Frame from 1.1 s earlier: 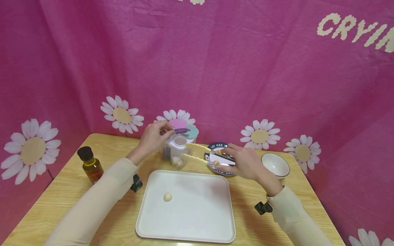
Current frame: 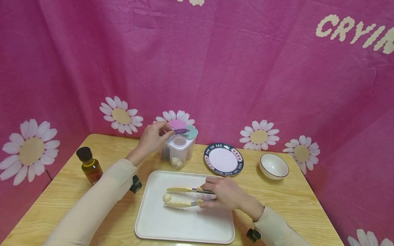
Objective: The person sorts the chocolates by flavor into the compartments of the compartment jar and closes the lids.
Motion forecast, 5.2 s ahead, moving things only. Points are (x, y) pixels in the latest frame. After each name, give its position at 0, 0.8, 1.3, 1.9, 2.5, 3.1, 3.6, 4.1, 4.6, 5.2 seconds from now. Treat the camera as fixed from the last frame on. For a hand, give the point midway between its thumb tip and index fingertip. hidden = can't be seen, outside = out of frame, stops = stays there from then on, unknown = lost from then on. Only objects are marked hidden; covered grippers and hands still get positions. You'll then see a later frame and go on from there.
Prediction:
yellow-tipped metal tongs: (198, 197) (197, 197) (209, 173) (210, 152) (210, 149) (231, 167) (252, 185) (272, 200) (273, 200) (272, 204)
white chocolate ball: (167, 197) (167, 198) (179, 166) (182, 142) hidden hidden hidden hidden hidden hidden
right hand: (203, 195) (202, 196) (215, 175) (217, 154) (215, 151) (233, 167) (257, 185) (277, 201) (277, 200) (275, 205)

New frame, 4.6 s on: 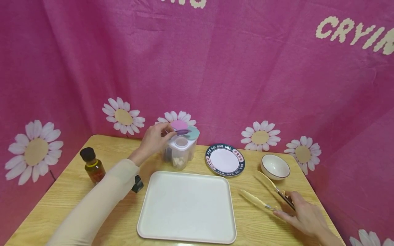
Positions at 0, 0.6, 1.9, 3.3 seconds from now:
yellow-tipped metal tongs: (275, 200) (273, 204) (244, 196) (244, 196)
purple jar compartment lid: (182, 132) (182, 132) (180, 134) (178, 140)
left hand: (178, 133) (179, 133) (178, 136) (180, 145)
right hand: (278, 201) (276, 205) (214, 151) (186, 146)

